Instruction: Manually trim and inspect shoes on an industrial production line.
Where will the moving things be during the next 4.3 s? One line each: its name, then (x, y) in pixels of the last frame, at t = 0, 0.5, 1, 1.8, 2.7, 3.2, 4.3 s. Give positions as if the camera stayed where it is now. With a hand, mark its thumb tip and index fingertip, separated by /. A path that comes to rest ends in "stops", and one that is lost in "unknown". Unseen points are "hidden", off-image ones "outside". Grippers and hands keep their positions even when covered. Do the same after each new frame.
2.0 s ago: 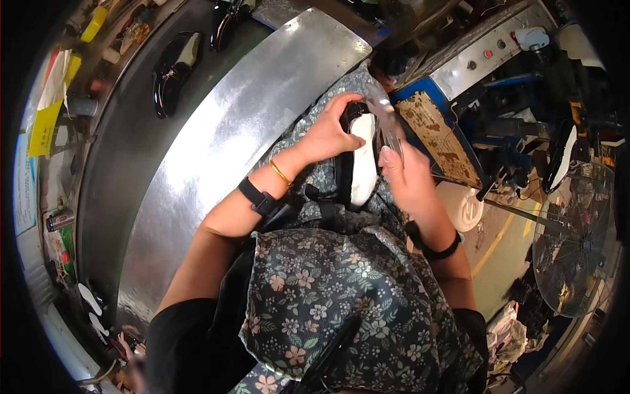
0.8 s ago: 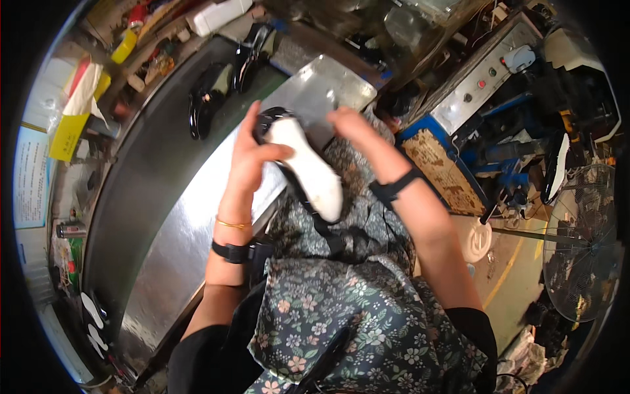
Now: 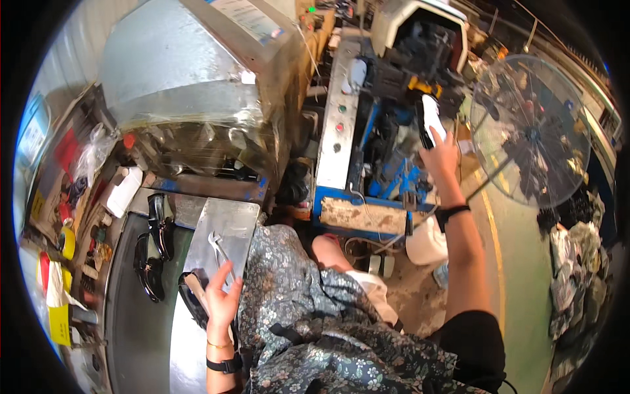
black shoe with white insole: (199, 301) (199, 301) (199, 301) (199, 301) (199, 301) (199, 301) (210, 312)
black shoe with white insole: (430, 122) (271, 276) (289, 294) (297, 292) (299, 295) (365, 261) (229, 178)
left hand: (238, 282)/(229, 267) (245, 240)/(243, 232) (264, 263)/(261, 254) (262, 264)/(262, 254) (255, 265)/(255, 257) (331, 291)/(330, 245) (221, 319)/(190, 318)
right hand: (422, 150)/(432, 128) (294, 301)/(286, 271) (278, 271)/(281, 265) (283, 250)/(280, 253) (266, 268)/(258, 256) (346, 264)/(330, 257) (257, 286)/(253, 288)

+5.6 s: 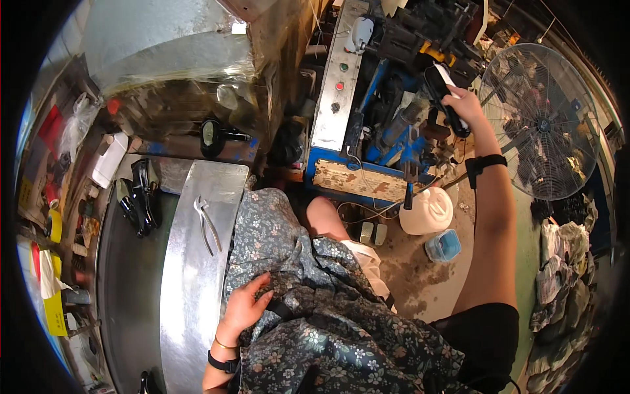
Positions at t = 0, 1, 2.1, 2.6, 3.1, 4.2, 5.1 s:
black shoe with white insole: (446, 97) (440, 114) stops
black shoe with white insole: (131, 206) (125, 206) (260, 279) (257, 281) (265, 275) (241, 268) (251, 275)
left hand: (272, 295)/(268, 276) (157, 216)/(141, 218) (238, 226)/(253, 224) (250, 250)/(242, 234) (251, 244)/(243, 230) (222, 261)/(232, 267) (233, 223)/(236, 226)
right hand: (446, 99)/(449, 86) (386, 154)/(382, 139) (256, 243)/(253, 229) (272, 235)/(259, 241) (261, 246)/(271, 247) (247, 252)/(251, 242) (240, 213)/(245, 218)

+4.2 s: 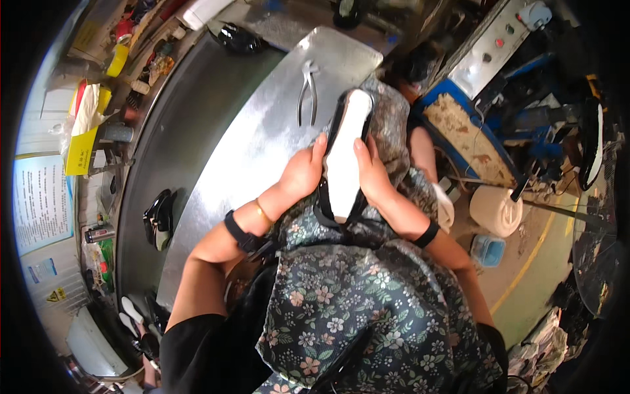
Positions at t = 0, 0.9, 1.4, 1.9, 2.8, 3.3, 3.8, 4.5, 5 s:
metal lasting pliers: (308, 91) (308, 91) (308, 91) (308, 91) (308, 91) (308, 91) (308, 91) (333, 86) (371, 154)
black shoe with white insole: (591, 146) (591, 146) (591, 146) (593, 128) (379, 207) (331, 36) (300, 9) stops
black shoe with white insole: (345, 155) (348, 167) (350, 160) (263, 128) (268, 136) (275, 128) (289, 156) (286, 167) (343, 164)
left hand: (323, 136)/(324, 149) (357, 101)/(353, 107) (347, 190)/(335, 149) (272, 188)/(271, 160) (380, 188)/(367, 181) (285, 122)/(257, 111) (262, 139)/(285, 110) (276, 100)/(289, 109) (353, 98)/(364, 109)
right hand: (357, 141)/(361, 132) (369, 95)/(366, 104) (376, 85)/(351, 95) (571, 137)/(593, 129) (389, 218)/(374, 177) (336, 36)/(343, 21) (324, 108)/(291, 115) (342, 77)/(334, 85) (387, 187)/(374, 193)

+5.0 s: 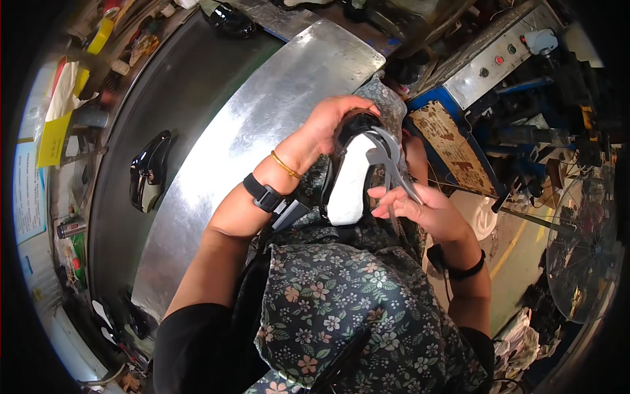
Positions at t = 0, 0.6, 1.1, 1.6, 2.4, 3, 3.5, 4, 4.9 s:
metal lasting pliers: (392, 165) (387, 163) (393, 156) (378, 158) (382, 123) (307, 81) stops
black shoe with white insole: (350, 170) (350, 172) (353, 171) (351, 167) (355, 162) (331, 164) (480, 133) (577, 155) (583, 128)
left hand: (365, 101)/(375, 114) (363, 104)/(371, 115) (367, 104)/(377, 115) (359, 103)/(369, 114) (369, 126)/(365, 99) (336, 141)/(313, 100) (347, 162)/(354, 135) (300, 162)/(304, 150) (250, 63)/(229, 62)
right hand: (400, 199)/(383, 203) (395, 188)/(378, 193) (400, 183)/(394, 198) (374, 184)/(379, 194) (386, 144)/(385, 160) (339, 108)/(348, 87) (465, 192)/(481, 151) (567, 157)/(580, 145) (563, 140)/(576, 132)

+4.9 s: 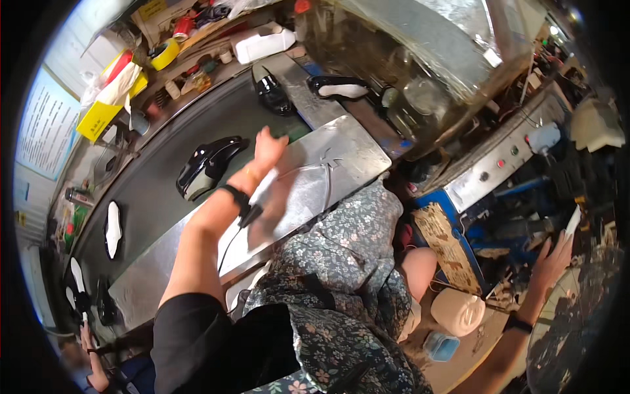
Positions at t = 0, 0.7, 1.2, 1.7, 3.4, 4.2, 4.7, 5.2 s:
black shoe with white insole: (571, 225) (544, 257) stops
black shoe with white insole: (271, 91) (267, 101) (345, 260) (353, 261) (332, 244) (325, 247) (301, 269) (304, 307)
left hand: (284, 137)/(266, 128) (244, 111)/(254, 110) (349, 245)/(342, 195) (355, 233)/(358, 201) (330, 203)/(320, 209) (331, 178)/(345, 190) (307, 255)/(319, 213) (319, 287)/(336, 278)
right hand: (552, 239)/(566, 229) (412, 262)/(413, 258) (353, 225)/(360, 217) (368, 265)/(372, 257) (341, 231)/(357, 214) (355, 227)/(353, 214) (321, 248)/(316, 196) (312, 297)/(308, 268)

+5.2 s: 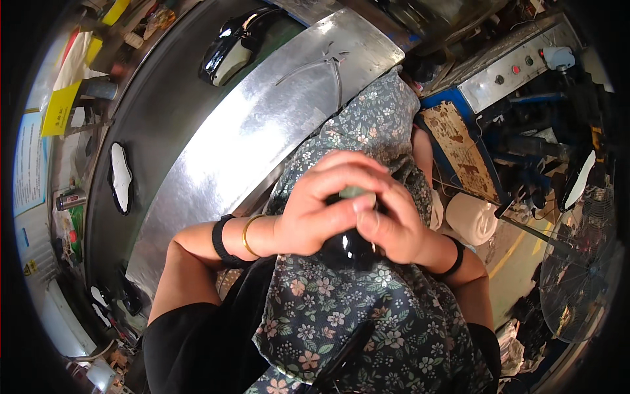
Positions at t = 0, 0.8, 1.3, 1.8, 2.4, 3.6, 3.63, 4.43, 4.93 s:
metal lasting pliers: (328, 66) (312, 54) (378, 50) (429, 162) (399, 158) (424, 85) (417, 70) (347, 75) (347, 75)
black shoe with white insole: (350, 231) (349, 170) (361, 149) (387, 156) (376, 160) (375, 158) (376, 160) (312, 114) (312, 114)
left hand: (362, 202)/(379, 186) (306, 123)/(324, 131) (337, 73)/(356, 91) (394, 94)/(399, 103) (381, 99)/(387, 105) (382, 143)/(373, 100) (382, 145)/(371, 102) (282, 81)/(280, 64) (282, 82)/(281, 63)
right hand: (356, 216)/(343, 179) (283, 72)/(310, 62) (378, 43)/(366, 51) (431, 185)/(416, 192) (396, 179)/(395, 184) (409, 111)/(408, 122) (409, 95)/(407, 107) (348, 2)/outside outside

